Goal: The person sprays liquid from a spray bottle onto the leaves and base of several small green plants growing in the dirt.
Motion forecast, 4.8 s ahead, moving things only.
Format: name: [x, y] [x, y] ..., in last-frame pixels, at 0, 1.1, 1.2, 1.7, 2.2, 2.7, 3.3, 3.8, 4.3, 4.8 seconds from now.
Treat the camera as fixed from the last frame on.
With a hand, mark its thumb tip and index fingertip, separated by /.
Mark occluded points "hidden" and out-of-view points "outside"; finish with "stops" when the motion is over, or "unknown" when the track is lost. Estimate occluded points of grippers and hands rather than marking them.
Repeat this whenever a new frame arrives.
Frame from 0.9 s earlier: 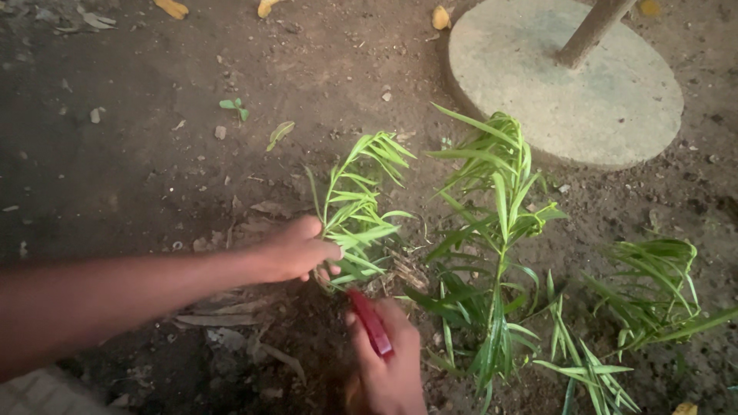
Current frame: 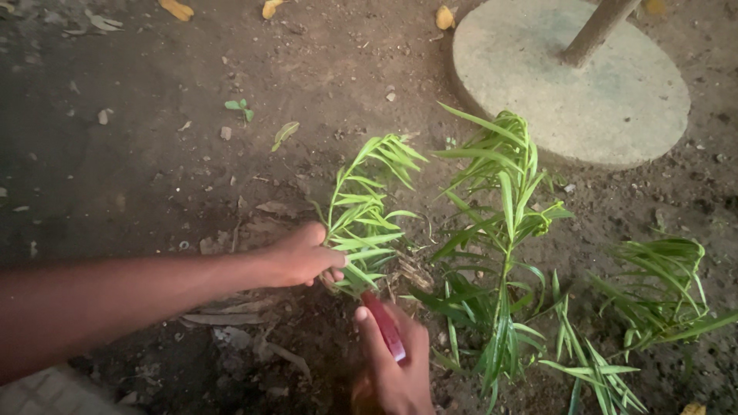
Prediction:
amber spray bottle with red nozzle: [385, 344] [362, 296] [363, 297] [362, 304] [382, 358] [440, 332] [417, 344] [434, 349] [443, 333] [713, 328]
small green narrow-leaved plant: [362, 216] [353, 202] [352, 203] [354, 204] [333, 252] [357, 235] [324, 238] [326, 223] [320, 212] [329, 221]
left hand: [344, 259]/[341, 260] [333, 243]/[331, 243] [326, 249]/[326, 248] [325, 254]/[332, 250] [323, 272]/[298, 215] [339, 232]/[338, 194] [288, 250]/[308, 226] [311, 228]/[306, 205] [323, 179]/[324, 157] [347, 172]/[330, 102]
right hand: [364, 316]/[370, 303] [332, 237]/[336, 227] [338, 237]/[340, 232] [331, 244]/[337, 243] [335, 259]/[331, 261] [321, 196]/[352, 256] [339, 195]/[348, 244] [359, 182]/[365, 230] [376, 149]/[375, 219] [510, 97]/[521, 188]

